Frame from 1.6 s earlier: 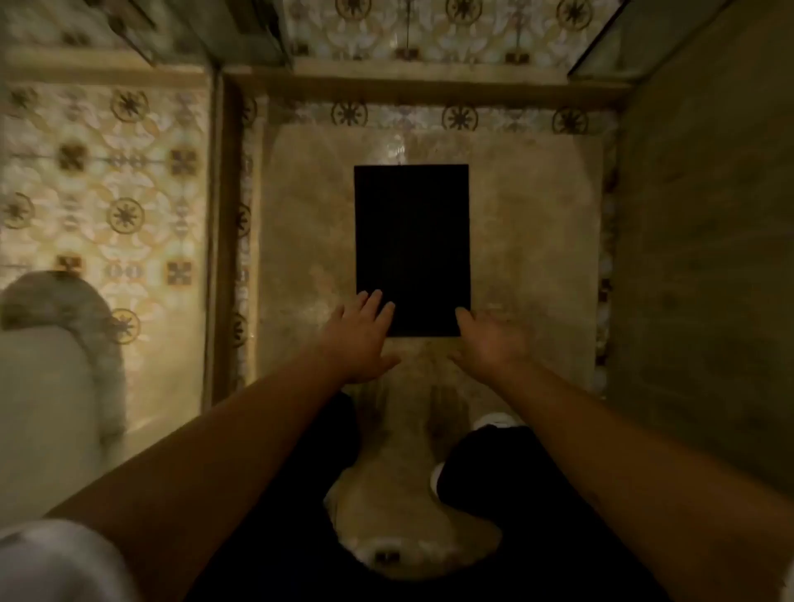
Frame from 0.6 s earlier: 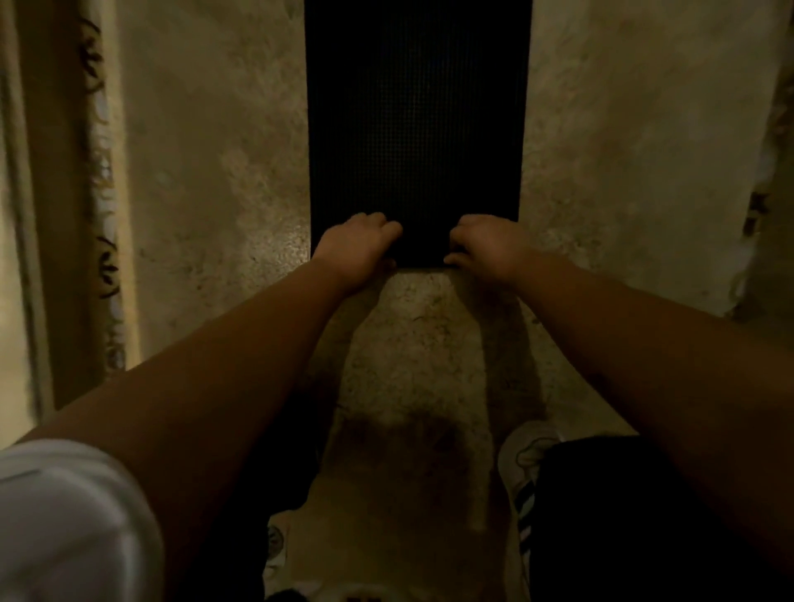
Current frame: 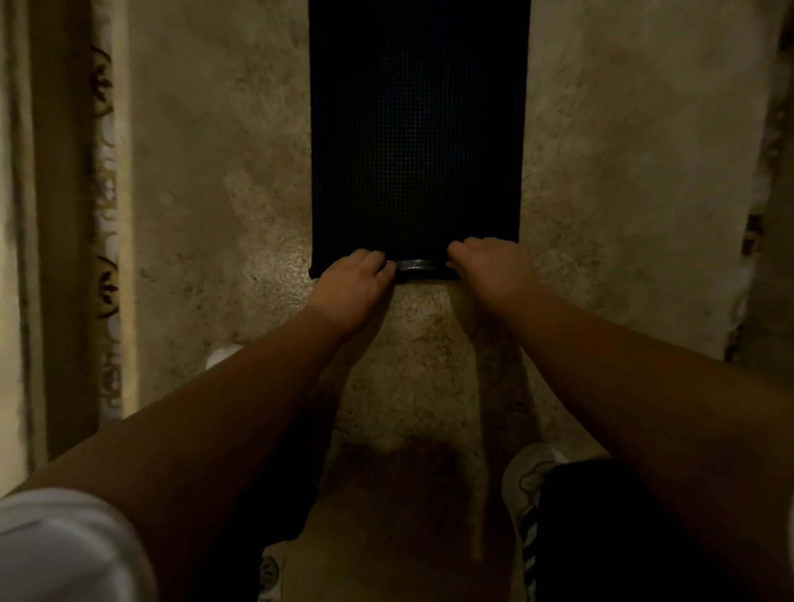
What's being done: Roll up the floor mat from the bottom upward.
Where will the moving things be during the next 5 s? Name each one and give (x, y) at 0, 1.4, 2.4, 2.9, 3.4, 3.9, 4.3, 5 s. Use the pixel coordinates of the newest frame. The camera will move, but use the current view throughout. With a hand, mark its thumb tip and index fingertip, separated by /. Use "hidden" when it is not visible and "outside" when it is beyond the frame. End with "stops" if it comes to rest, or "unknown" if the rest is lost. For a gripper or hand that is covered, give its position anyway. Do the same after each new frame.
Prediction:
black rubber floor mat: (417, 130) (414, 117) (414, 112) (415, 103) (414, 97) (419, 131) (422, 122) (421, 134)
left hand: (376, 281)/(389, 257) (370, 243)/(378, 223) (375, 245)/(373, 230) (360, 228)/(364, 209) (359, 217)/(367, 188) (359, 232)/(365, 211) (360, 226)/(368, 194) (362, 224)/(358, 191)
right hand: (451, 261)/(461, 259) (472, 244)/(471, 230) (484, 245)/(479, 223) (479, 221)/(477, 207) (483, 213)/(479, 190) (473, 234)/(470, 209) (476, 235)/(483, 216) (466, 249)/(478, 215)

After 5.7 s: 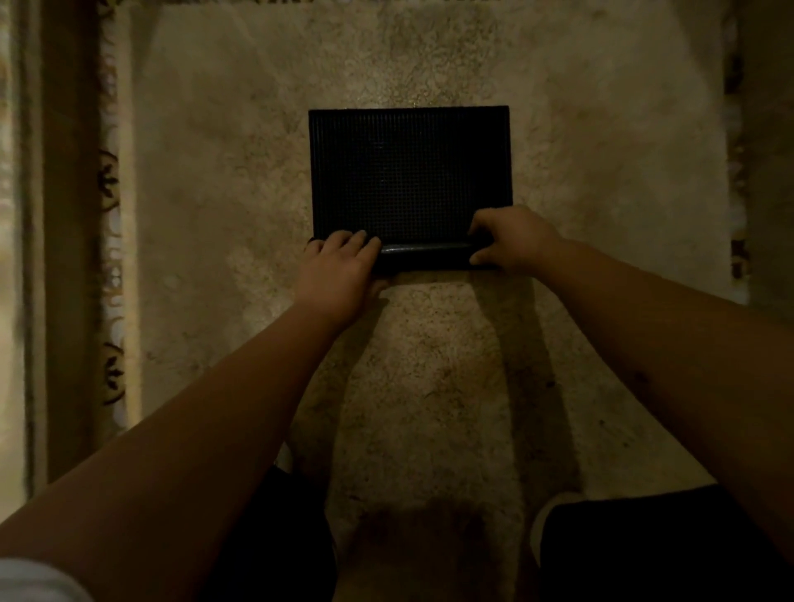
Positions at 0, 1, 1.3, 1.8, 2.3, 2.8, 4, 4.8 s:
black rubber floor mat: (411, 190) (413, 180) (409, 214) (406, 207) (406, 203) (409, 203) (408, 215) (419, 194)
left hand: (377, 280)/(371, 241) (364, 245)/(367, 228) (372, 282)/(363, 253) (376, 261)/(363, 239) (377, 244)/(376, 213) (367, 243)/(374, 220) (378, 248)/(366, 197) (345, 215)/(345, 168)
right hand: (473, 263)/(472, 238) (492, 243)/(484, 230) (475, 278)/(470, 248) (479, 256)/(478, 220) (479, 251)/(471, 205) (484, 233)/(474, 208) (475, 246)/(477, 200) (496, 201)/(490, 161)

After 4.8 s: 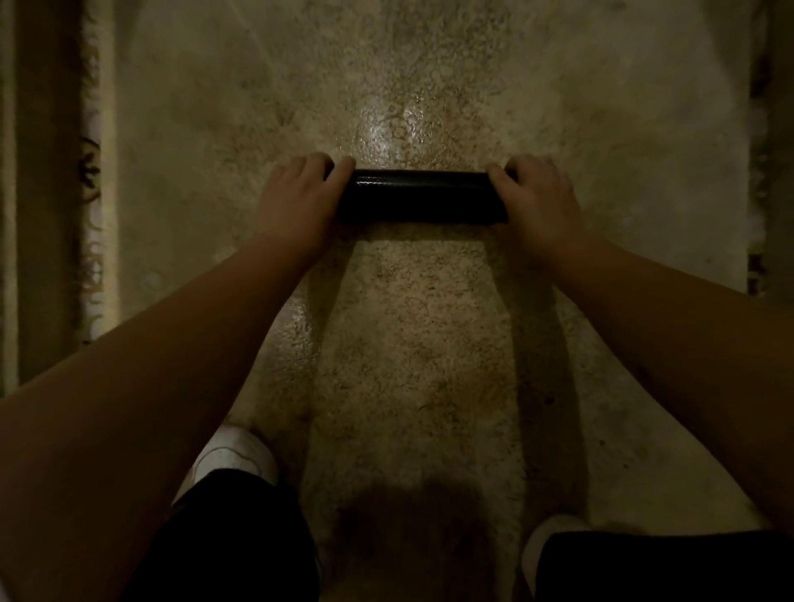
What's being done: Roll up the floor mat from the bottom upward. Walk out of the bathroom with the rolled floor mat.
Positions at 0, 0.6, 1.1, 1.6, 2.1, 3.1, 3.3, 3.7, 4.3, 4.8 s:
black rubber floor mat: (419, 196) (416, 177) (403, 215) (411, 151) outside hidden hidden hidden hidden hidden
left hand: (340, 217)/(341, 166) (331, 205)/(314, 147) (307, 215)/(301, 180) (287, 134)/(280, 102) outside unknown
right hand: (502, 207)/(497, 163) (507, 206)/(504, 154) (509, 233)/(500, 196) (517, 160)/(525, 127) outside unknown

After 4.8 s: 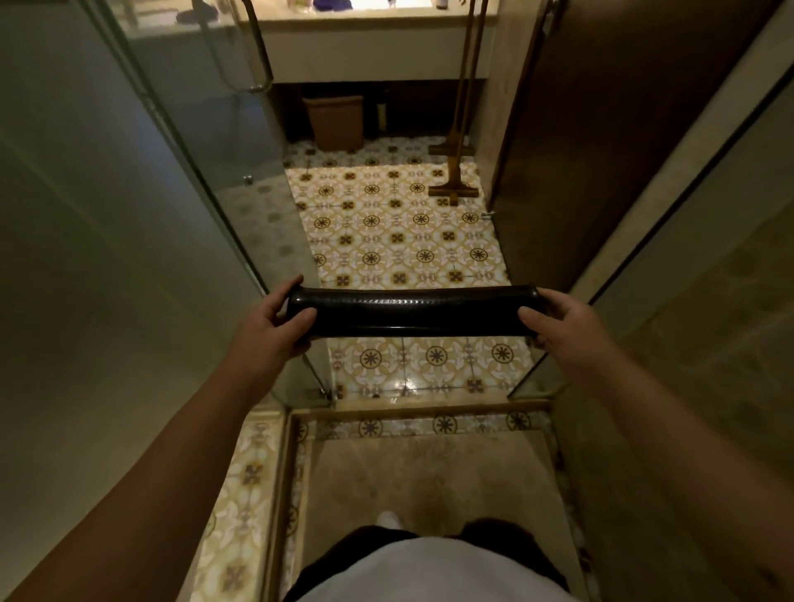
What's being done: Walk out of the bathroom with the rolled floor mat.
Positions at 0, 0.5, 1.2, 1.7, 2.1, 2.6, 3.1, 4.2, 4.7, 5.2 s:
black rubber floor mat: (414, 312) (425, 214) (420, 126) (405, 91) (408, 75) (398, 58) (338, 45) (231, 46) (157, 37) (102, 30)
left hand: (312, 311)/(304, 275) (352, 214)/(346, 185) (365, 123)/(361, 100) (356, 85)/(352, 73) (364, 73)/(357, 65) (360, 58)/(351, 54) (306, 55)/(296, 54) (218, 56)/(205, 59) (137, 43)/(124, 48) (74, 32)/(62, 37)
right hand: (517, 309)/(519, 291) (498, 211)/(503, 196) (479, 126)/(483, 121) (455, 90)/(459, 88) (452, 74)/(451, 69) (436, 49)/(434, 48) (368, 32)/(363, 27) (239, 30)/(234, 34) (172, 24)/(168, 26) (123, 18)/(121, 24)

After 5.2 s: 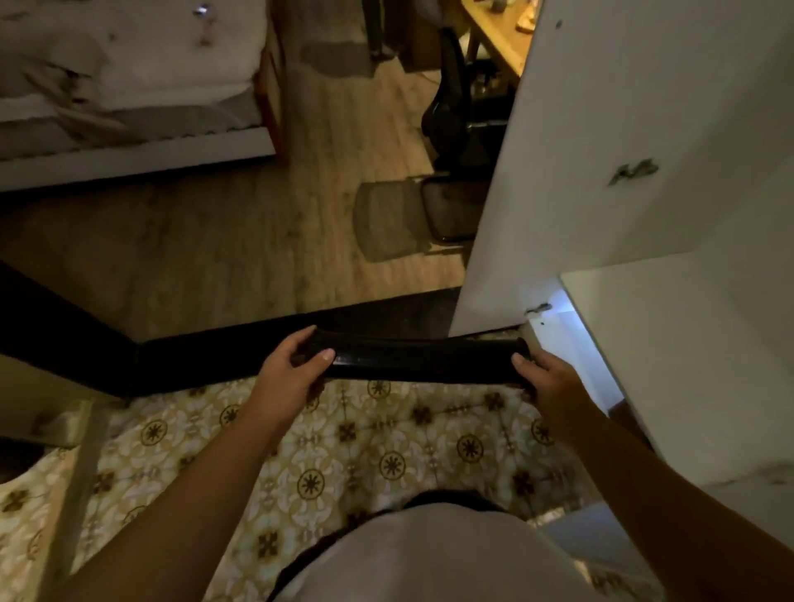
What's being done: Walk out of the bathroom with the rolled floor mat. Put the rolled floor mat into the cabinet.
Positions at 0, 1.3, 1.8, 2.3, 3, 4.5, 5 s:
black rubber floor mat: (417, 359) (570, 285) (591, 301) (573, 337) (552, 357) (564, 320) (569, 318)
left hand: (329, 350)/(318, 327) (542, 225)/(551, 220) (556, 248)/(565, 241) (548, 293)/(560, 286) (521, 339)/(531, 329) (541, 333)/(532, 318) (540, 339)/(541, 320)
right hand: (514, 356)/(502, 352) (621, 356)/(628, 356) (639, 364)/(655, 363) (600, 387)/(613, 394) (583, 384)/(587, 381) (549, 330)/(568, 330) (546, 327)/(566, 328)

